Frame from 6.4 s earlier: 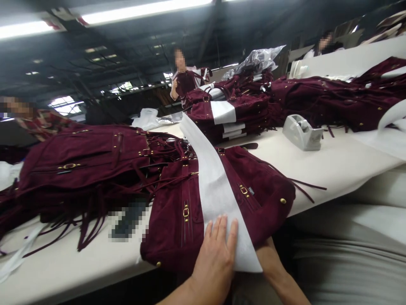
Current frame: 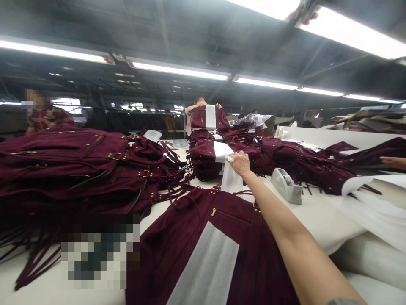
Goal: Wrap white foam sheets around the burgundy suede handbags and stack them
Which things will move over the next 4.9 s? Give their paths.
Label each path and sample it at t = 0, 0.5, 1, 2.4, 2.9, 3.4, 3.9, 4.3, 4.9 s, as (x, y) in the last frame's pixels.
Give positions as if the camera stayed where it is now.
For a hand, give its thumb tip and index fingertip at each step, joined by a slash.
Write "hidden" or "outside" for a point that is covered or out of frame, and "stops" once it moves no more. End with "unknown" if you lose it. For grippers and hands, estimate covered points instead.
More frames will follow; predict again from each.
burgundy suede handbag: hidden hidden (217, 237) (209, 228) (210, 236) (210, 235) (222, 228) (218, 228) (222, 218)
white foam strip: (208, 267) (214, 230) (220, 249) (217, 293) stops
right hand: (229, 159)/(228, 162) (207, 180)/(210, 184) (222, 213)/(219, 213) (266, 227)/(260, 222) (263, 276)/(260, 238) unknown

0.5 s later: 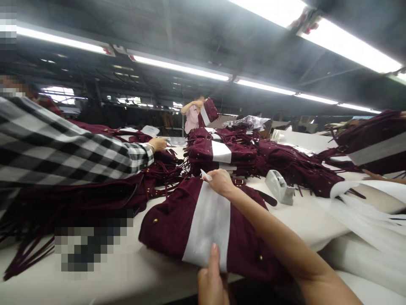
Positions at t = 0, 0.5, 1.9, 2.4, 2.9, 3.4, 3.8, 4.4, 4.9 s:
burgundy suede handbag: hidden (210, 233) (204, 224) (205, 232) (204, 231) (216, 224) (213, 225) (216, 215) (215, 214)
white foam strip: (209, 225) (213, 244) (209, 283) stops
right hand: (204, 177)/(207, 182) (217, 210)/(214, 211) (258, 224)/(253, 219) (253, 270)/(252, 235) unknown

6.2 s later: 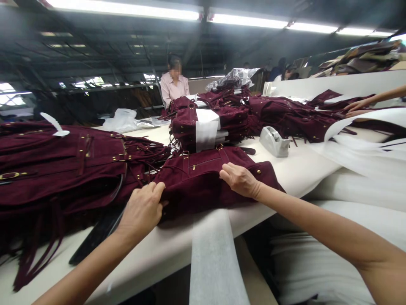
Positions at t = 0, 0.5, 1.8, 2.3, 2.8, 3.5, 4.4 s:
burgundy suede handbag: (209, 182) (209, 180) (206, 181) (208, 186) (207, 183) (205, 185) (208, 190)
left hand: (163, 199)/(166, 195) (186, 193)/(185, 192) (162, 214)/(172, 197) (180, 188)/(177, 192) (210, 205)/(223, 194) (208, 204)/(219, 191) (211, 202)/(216, 185)
right hand: (223, 173)/(225, 178) (238, 197)/(235, 173) (258, 205)/(253, 190) (247, 192)/(253, 199) (227, 208)/(223, 189) (263, 184)/(267, 178) (274, 203)/(270, 207)

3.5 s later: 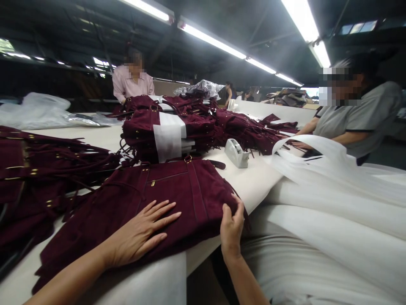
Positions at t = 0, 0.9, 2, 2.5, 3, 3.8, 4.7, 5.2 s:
burgundy suede handbag: (162, 210) (166, 216) (158, 214) (155, 215) (164, 217) (163, 229) (169, 225) (166, 225)
left hand: (165, 235)/(180, 216) (169, 231)/(176, 207) (175, 231)/(184, 211) (176, 231)/(184, 210) (163, 230)/(166, 215) (67, 258)/(65, 258) unknown
right hand: (227, 202)/(231, 194) (237, 221)/(234, 224) (220, 187)/(227, 190) (230, 186)/(227, 194) (232, 210)/(215, 197) (193, 251)/(187, 229) (182, 257)/(179, 252) (160, 239)/(169, 234)

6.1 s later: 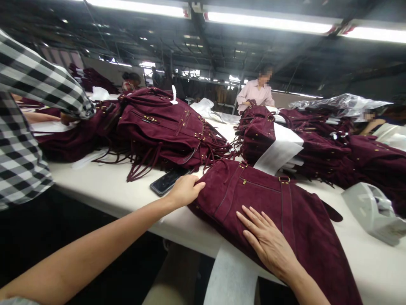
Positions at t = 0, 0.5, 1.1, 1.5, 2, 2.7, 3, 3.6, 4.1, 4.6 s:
burgundy suede handbag: (259, 219) (263, 220) (261, 216) (255, 206) (263, 218) (260, 216) (255, 214) (247, 207) (249, 208) (249, 211)
left hand: (207, 188)/(200, 192) (195, 194)/(199, 184) (220, 174)/(219, 165) (216, 173)/(214, 174) (226, 183)/(229, 175) (247, 199)/(253, 194) (268, 223)/(275, 212) (263, 224)/(273, 213) (265, 226)/(275, 216) (263, 226)/(271, 215)
right hand: (245, 232)/(237, 214) (244, 237)/(236, 217) (244, 236)/(236, 217) (243, 233)/(236, 217) (244, 233)/(236, 215) (252, 225)/(247, 211) (262, 233)/(260, 219) (343, 260)/(348, 267) (339, 280)/(318, 278) (342, 293)/(327, 289)

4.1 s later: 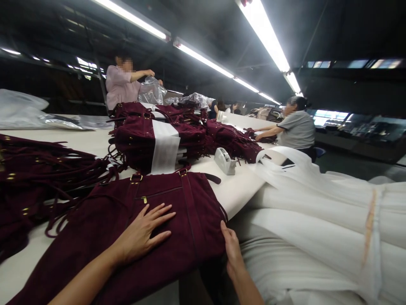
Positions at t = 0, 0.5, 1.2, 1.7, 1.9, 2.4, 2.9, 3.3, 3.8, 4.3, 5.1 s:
burgundy suede handbag: (149, 230) (149, 234) (154, 214) (155, 215) (160, 216) (158, 220) stops
white foam strip: (162, 296) (162, 296) (162, 296) (162, 296) (162, 296) (162, 296) (162, 296) (162, 296) (156, 155) (162, 192) (167, 193)
left hand: (171, 233)/(177, 214) (168, 235)/(174, 216) (170, 214)/(173, 199) (177, 225)/(181, 208) (175, 233)/(180, 211) (172, 269)/(187, 223) (172, 276)/(190, 241) (170, 277)/(185, 241) (168, 258)/(180, 238) (166, 230)/(168, 230) (161, 219)/(169, 212)
right hand: (223, 221)/(217, 230) (225, 229)/(222, 231) (218, 193)/(220, 187) (221, 210)/(203, 202) (222, 217)/(204, 219) (212, 226)/(199, 218) (210, 234)/(198, 226) (174, 165)/(176, 155) (168, 150)/(173, 152) (172, 210)/(167, 210) (201, 304)/outside

